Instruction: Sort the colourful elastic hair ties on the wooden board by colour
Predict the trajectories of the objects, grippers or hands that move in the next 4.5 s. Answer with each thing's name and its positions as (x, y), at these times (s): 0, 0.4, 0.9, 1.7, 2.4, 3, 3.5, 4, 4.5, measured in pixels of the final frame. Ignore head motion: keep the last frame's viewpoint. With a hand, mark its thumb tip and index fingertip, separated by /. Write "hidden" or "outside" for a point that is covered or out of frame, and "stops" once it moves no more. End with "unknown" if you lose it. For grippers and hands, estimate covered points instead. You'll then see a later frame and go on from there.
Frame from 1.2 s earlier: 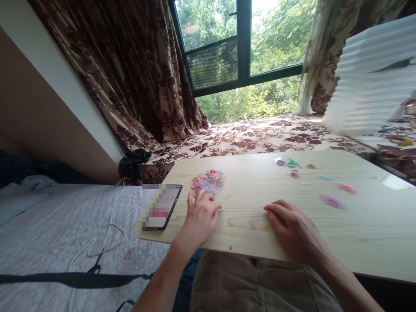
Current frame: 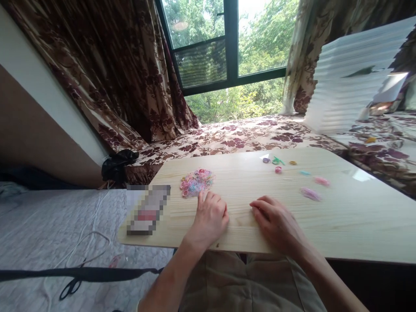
thin light blue hair tie: hidden hidden hidden (256, 208) (313, 173) (304, 174) hidden hidden hidden
left hand: (223, 208)/(225, 213) (237, 211)/(239, 215) (241, 211)/(242, 215) (227, 214)/(230, 220) (227, 214)/(229, 216) (226, 214)/(229, 217) (217, 209)/(221, 211) (192, 209)/(196, 212) (191, 214)/(195, 218)
right hand: (255, 206)/(250, 208) (251, 211)/(244, 209) (251, 211)/(245, 212) (261, 206)/(256, 208) (318, 171)/(313, 174) (310, 172)/(303, 173) (264, 199)/(259, 202) stops

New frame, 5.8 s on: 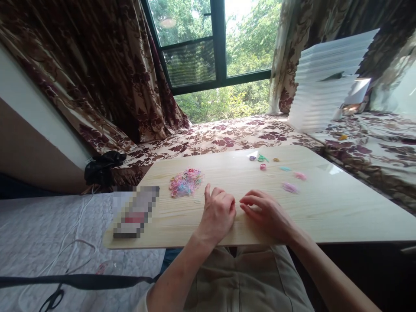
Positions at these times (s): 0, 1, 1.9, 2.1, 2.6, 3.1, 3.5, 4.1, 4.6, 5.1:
thin pale pink hair tie: (237, 204) (313, 188) (311, 176) (307, 176) hidden hidden hidden hidden hidden hidden
left hand: (231, 202)/(235, 207) (218, 212)/(222, 215) (218, 214)/(222, 216) (218, 213)/(222, 216) (197, 201)/(200, 204) (194, 194)/(197, 196) (203, 191)/(204, 198) (206, 194)/(208, 200) (227, 207)/(232, 211) (232, 208)/(237, 212)
right hand: (243, 203)/(240, 206) (317, 190)/(314, 191) (313, 174)/(310, 177) (312, 174)/(309, 177) (280, 189)/(278, 191) (257, 199)/(254, 202) (257, 200)/(253, 203) (256, 200)/(253, 203) (246, 206)/(241, 207) (246, 208)/(241, 207)

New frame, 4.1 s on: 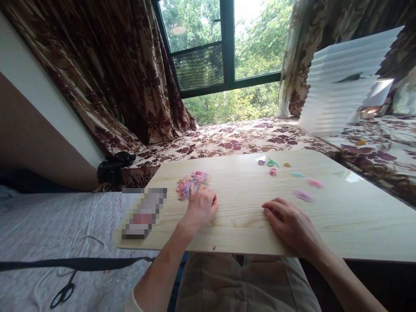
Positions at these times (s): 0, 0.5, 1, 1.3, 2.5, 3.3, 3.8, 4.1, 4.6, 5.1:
thin pink hair tie: hidden hidden (245, 214) (249, 215) (325, 188) hidden hidden hidden hidden hidden
left hand: (213, 198)/(215, 204) (235, 213)/(239, 218) (240, 215)/(245, 219) (242, 215)/(248, 220) (221, 211)/(226, 211) (209, 208)/(213, 209) (197, 205)/(202, 205) (201, 202)/(203, 204) (204, 202)/(207, 207) (232, 211)/(236, 215)
right hand: (266, 207)/(262, 210) (254, 213)/(250, 214) (254, 214)/(250, 214) (254, 215)/(250, 215) (331, 188)/(326, 189) (309, 190)/(304, 190) (258, 211)/(254, 213) (259, 211)/(255, 214) (259, 211)/(254, 214) (244, 209)/(240, 209)

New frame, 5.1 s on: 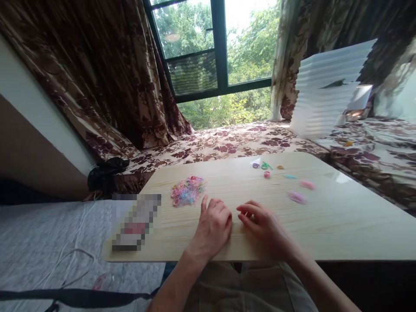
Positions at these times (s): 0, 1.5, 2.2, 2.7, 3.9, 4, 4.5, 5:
thin aqua hair tie: hidden (239, 217) (259, 209) (293, 178) (294, 191) (293, 189) (289, 176) hidden
left hand: (228, 216)/(231, 220) (212, 219)/(217, 215) stops
right hand: (239, 214)/(235, 214) (244, 213)/(241, 217) (261, 207)/(260, 213) (297, 175)/(296, 179) (295, 190)/(296, 192) (295, 189)/(295, 191) (292, 172)/(290, 174) (257, 201)/(255, 207)

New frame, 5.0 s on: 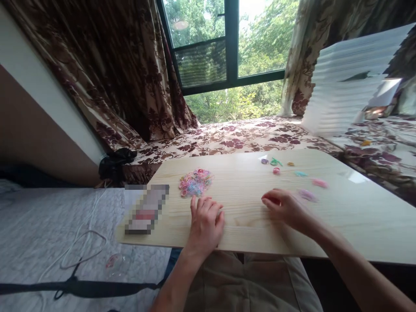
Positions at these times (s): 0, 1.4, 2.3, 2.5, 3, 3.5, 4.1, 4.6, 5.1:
thick pink hair tie: hidden (182, 195) (182, 194) (188, 194) (234, 209) (247, 215) (248, 212) (285, 168) (274, 164)
left hand: (221, 210)/(225, 210) (183, 193)/(185, 195) (181, 193)/(184, 197) (186, 195)/(190, 197) (231, 206)/(234, 208) (242, 209)/(246, 210) (223, 211)/(229, 210) stops
right hand: (266, 196)/(264, 202) (255, 205)/(252, 209) (255, 205)/(252, 209) (255, 205)/(252, 209) (251, 210)/(246, 210) (250, 213)/(248, 219) (250, 210)/(251, 219) (286, 165)/(288, 172) (270, 168)/(270, 161)

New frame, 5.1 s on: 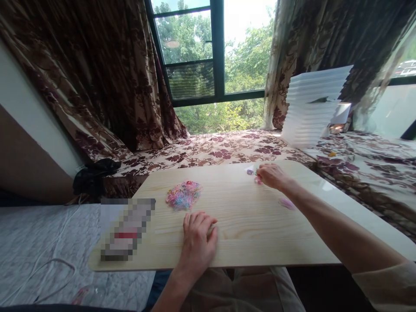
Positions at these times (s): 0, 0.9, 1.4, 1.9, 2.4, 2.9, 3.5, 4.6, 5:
thin teal hair tie: hidden hidden hidden hidden hidden hidden (191, 212) (196, 219) (228, 222)
left hand: (212, 226)/(218, 225) (192, 214)/(197, 214) (182, 204)/(187, 203) (183, 203)/(189, 205) (183, 203)/(188, 205) (184, 201)/(187, 204) (183, 209)/(192, 209) (195, 237)/(200, 231) (226, 233)/(228, 218)
right hand: (254, 179)/(254, 172) (240, 214)/(235, 216) stops

